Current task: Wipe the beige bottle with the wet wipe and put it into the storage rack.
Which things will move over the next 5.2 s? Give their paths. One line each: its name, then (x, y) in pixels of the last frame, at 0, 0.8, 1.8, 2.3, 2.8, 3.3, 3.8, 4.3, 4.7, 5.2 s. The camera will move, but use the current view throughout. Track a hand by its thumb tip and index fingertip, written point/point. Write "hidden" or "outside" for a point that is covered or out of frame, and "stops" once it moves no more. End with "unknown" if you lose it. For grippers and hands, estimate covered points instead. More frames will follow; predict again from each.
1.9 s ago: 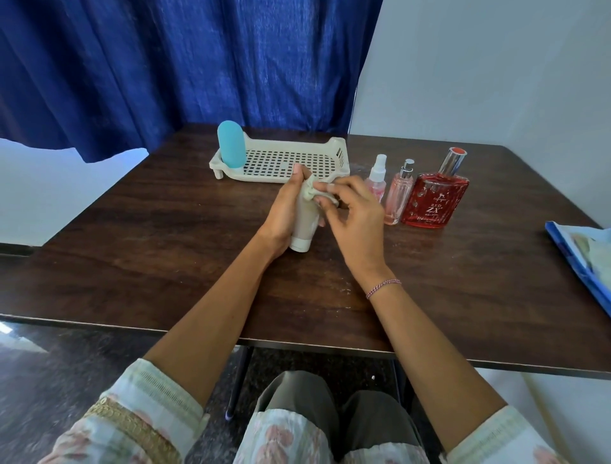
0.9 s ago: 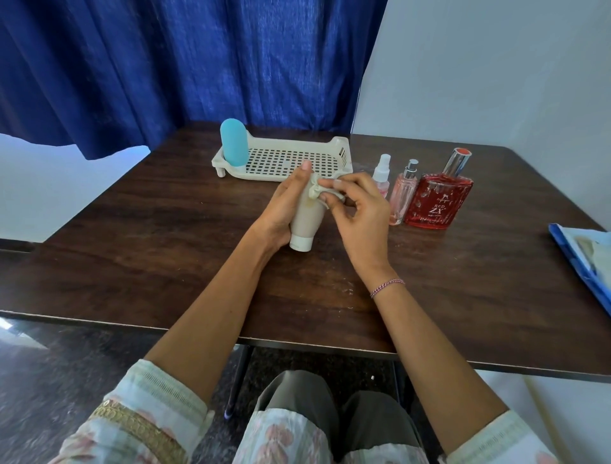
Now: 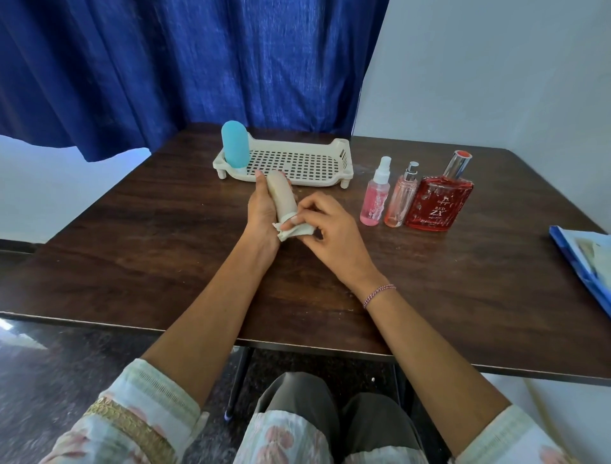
beige squeeze bottle: (283, 199) (276, 200) (267, 198) (293, 192) (314, 202) (325, 216) (320, 210) (301, 194) (295, 189) (297, 183)
white wet wipe: (293, 229) (298, 215) (299, 211) (309, 218) (310, 211) (353, 183) (350, 185) (328, 209) (322, 236) (319, 241)
left hand: (262, 171)/(287, 179) (269, 174)/(281, 183) (251, 172)/(269, 176) (273, 161)/(314, 169) (312, 172)/(335, 181) (330, 178)/(349, 201) (316, 168)/(337, 182) (293, 161)/(304, 160) (288, 160)/(294, 159) (277, 158)/(294, 151)
right hand: (291, 231)/(283, 221) (300, 215)/(297, 203) (290, 221)/(295, 199) (303, 221)/(305, 209) (320, 210)/(306, 201) (361, 186)/(354, 167) (350, 186)/(348, 173) (327, 209)/(323, 195) (300, 237)/(319, 219) (291, 188)/(302, 177)

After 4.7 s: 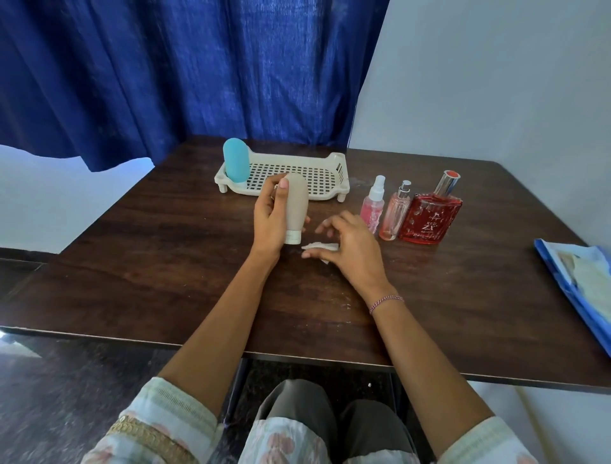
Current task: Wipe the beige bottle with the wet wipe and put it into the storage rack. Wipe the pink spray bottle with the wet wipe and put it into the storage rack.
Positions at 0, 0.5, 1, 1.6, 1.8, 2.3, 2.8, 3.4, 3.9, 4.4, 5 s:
beige squeeze bottle: (295, 207) (297, 202) (277, 162) (260, 158) (262, 160) (260, 161) stops
pink spray bottle: (372, 207) (372, 207) (372, 207) (372, 207) (372, 207) (372, 207) (372, 207) (372, 207) (376, 214) (357, 204) (323, 209)
left hand: (288, 180)/(293, 178) (278, 178)/(294, 171) (265, 161)/(262, 147) (258, 172)/(254, 169) (258, 169)/(260, 171) (256, 168)/(261, 171) (254, 174)/(256, 179) (317, 161)/(323, 176) (374, 188)/(370, 171) (355, 183)/(356, 175) (329, 190)/(324, 178)
right hand: (299, 252)/(317, 234) (292, 206)/(302, 195) (274, 162)/(283, 159) (261, 162)/(268, 156) (262, 165)/(269, 161) (261, 169)/(269, 163) (265, 169)/(282, 156) (317, 136)/(314, 162) (379, 195)/(379, 157) (361, 177)/(353, 161) (332, 208)/(336, 200)

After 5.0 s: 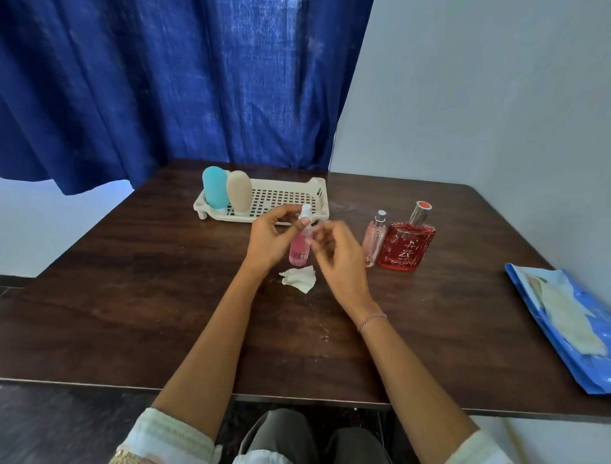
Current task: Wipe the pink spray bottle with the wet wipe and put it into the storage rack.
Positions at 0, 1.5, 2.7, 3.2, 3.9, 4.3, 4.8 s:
white wet wipe: (299, 278) (301, 255) (301, 279) (314, 237) (306, 269) (315, 239) (317, 236)
pink spray bottle: (301, 239) (302, 243) (298, 244) (307, 252) (301, 238) (312, 249) (315, 250)
left hand: (307, 219)/(302, 208) (304, 216)/(302, 208) (300, 212)/(298, 207) (316, 219)/(310, 216) (294, 212)/(298, 207) (313, 221)/(312, 216) (318, 224)/(317, 219)
right hand: (309, 239)/(313, 231) (315, 264)/(305, 252) (308, 284)/(299, 274) (321, 251)/(318, 239) (309, 279)/(303, 267) (324, 252)/(320, 238) (324, 248)/(319, 233)

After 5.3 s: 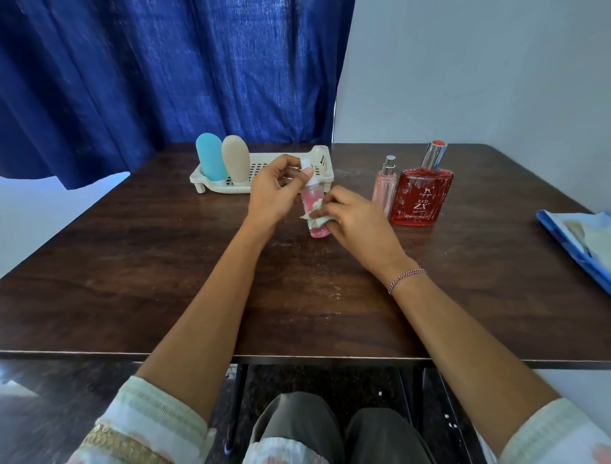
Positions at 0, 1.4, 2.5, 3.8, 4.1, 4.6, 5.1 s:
white wet wipe: (317, 218) (317, 223) (324, 214) (339, 205) (331, 208) (318, 207) (313, 213)
left hand: (311, 168)/(305, 165) (305, 161)/(297, 173) (302, 161)/(289, 179) (304, 162)/(292, 172) (307, 162)/(292, 175) (306, 162)/(288, 179) (304, 160)/(286, 178)
right hand: (324, 224)/(318, 214) (315, 226)/(312, 213) (320, 219)/(314, 208) (342, 199)/(332, 200) (331, 202)/(327, 187) (323, 214)/(313, 191) (318, 220)/(314, 197)

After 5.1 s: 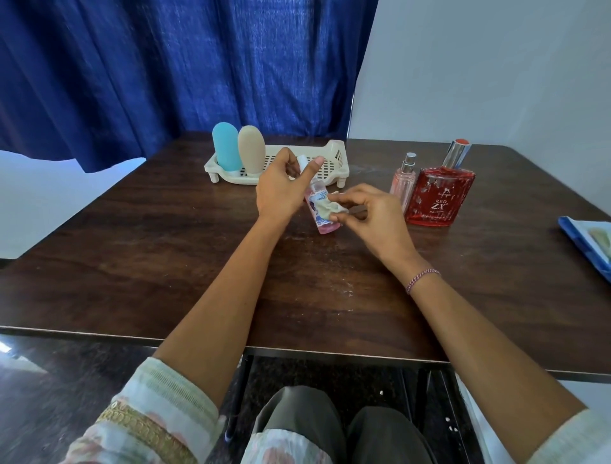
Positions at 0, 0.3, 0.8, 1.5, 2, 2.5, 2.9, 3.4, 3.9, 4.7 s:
white wet wipe: (328, 208) (332, 206) (340, 190) (335, 196) (328, 234) (338, 197) (330, 215) (331, 207) (335, 198) (350, 189)
pink spray bottle: (320, 201) (321, 199) (336, 204) (327, 204) (320, 198) (327, 205) (319, 201) (310, 192) (325, 185) (325, 175)
left hand: (322, 153)/(302, 171) (314, 156)/(314, 166) (343, 164)/(325, 175) (344, 162)/(315, 172) (331, 157)/(303, 171) (339, 163)/(320, 171) (323, 164)/(312, 175) (317, 180)/(311, 182) (327, 170)/(333, 176) (328, 165)/(332, 168)
right hand: (332, 215)/(330, 192) (335, 212)/(335, 196) (350, 195)/(346, 177) (339, 198)/(339, 187) (330, 239)/(328, 227) (338, 203)/(338, 188) (333, 217)/(326, 204) (331, 209)/(332, 200) (333, 205)/(340, 188) (350, 185)/(352, 177)

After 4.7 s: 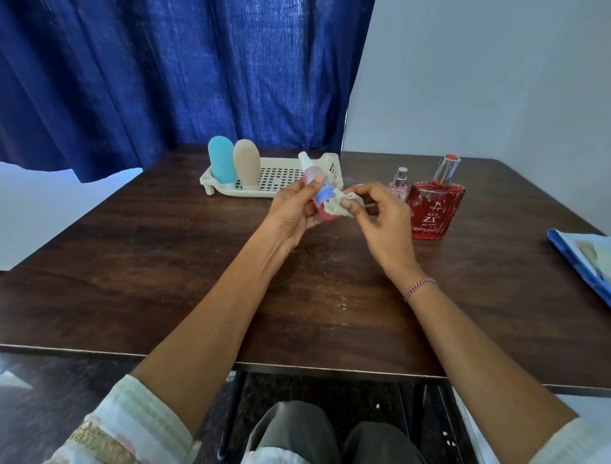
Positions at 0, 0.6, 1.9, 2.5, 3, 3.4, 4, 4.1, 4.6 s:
white wet wipe: (344, 203) (357, 186) (347, 198) (354, 185) (318, 210) (340, 196) (328, 205) (322, 213) (319, 242)
pink spray bottle: (319, 188) (346, 199) (334, 179) (340, 200) (324, 181) (330, 191) (326, 172) (321, 170) (317, 169)
left hand: (323, 179)/(326, 182) (359, 217)/(345, 167) (330, 179)/(339, 169) (344, 180)/(340, 186) (304, 161)/(331, 179) (336, 184)/(342, 186) (320, 170)/(336, 169) (314, 167)/(331, 165) (317, 172)/(316, 162)
right hand: (344, 199)/(346, 191) (355, 190)/(386, 171) (338, 204)/(341, 190) (354, 192)/(359, 180) (329, 219)/(319, 202) (350, 201)/(344, 186) (339, 211)/(329, 198) (332, 220)/(321, 209) (313, 241)/(318, 225)

